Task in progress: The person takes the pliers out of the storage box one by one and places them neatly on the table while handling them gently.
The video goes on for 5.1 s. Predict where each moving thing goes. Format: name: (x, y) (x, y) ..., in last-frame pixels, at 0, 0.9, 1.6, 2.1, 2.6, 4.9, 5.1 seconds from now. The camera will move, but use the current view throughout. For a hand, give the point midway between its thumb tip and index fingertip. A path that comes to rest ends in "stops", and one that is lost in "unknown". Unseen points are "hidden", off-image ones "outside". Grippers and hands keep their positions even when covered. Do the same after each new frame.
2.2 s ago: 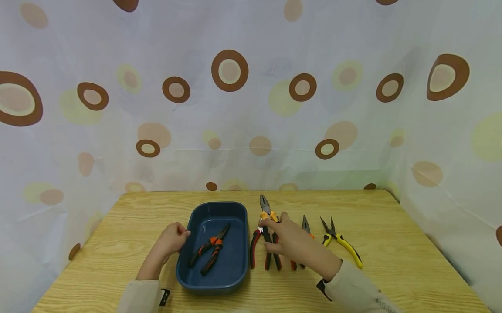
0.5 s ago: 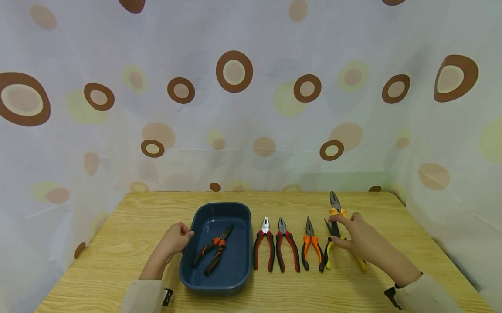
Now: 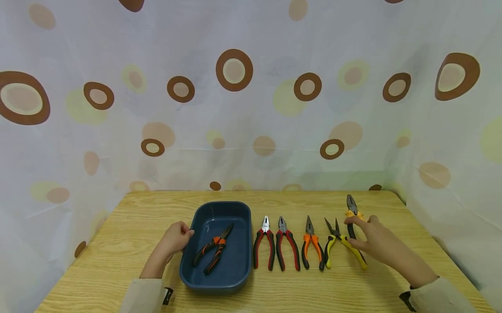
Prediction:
black and yellow-orange combination pliers: (355, 217) (371, 229) (372, 235) stops
right hand: (347, 230) (363, 239) (364, 246) (364, 247) (364, 248) (356, 236) (346, 229)

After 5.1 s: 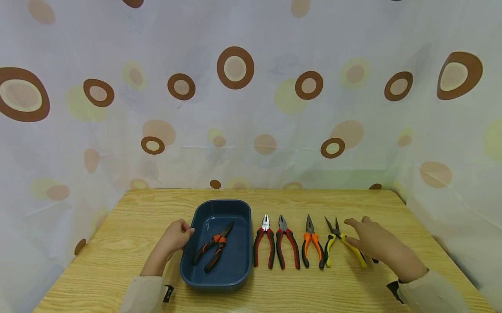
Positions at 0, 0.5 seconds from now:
right hand: (347, 229) (317, 215)

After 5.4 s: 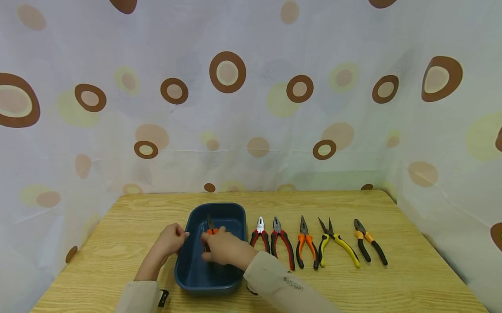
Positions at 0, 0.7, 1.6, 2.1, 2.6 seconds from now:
black and red-orange needle-nose pliers: (213, 235) (224, 223) (247, 213) (269, 212) (293, 212)
right hand: (211, 248) (220, 236) (242, 226) (264, 223) (286, 223)

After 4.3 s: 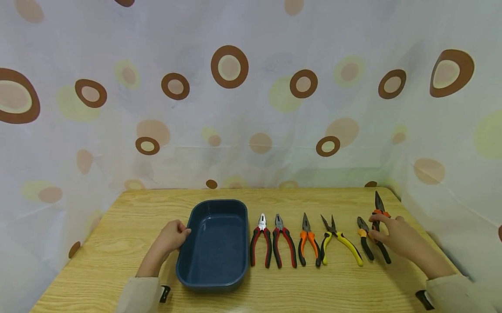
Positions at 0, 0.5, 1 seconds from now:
black and red-orange needle-nose pliers: (382, 217) (394, 222) (397, 229)
right hand: (370, 223) (381, 228) (387, 235)

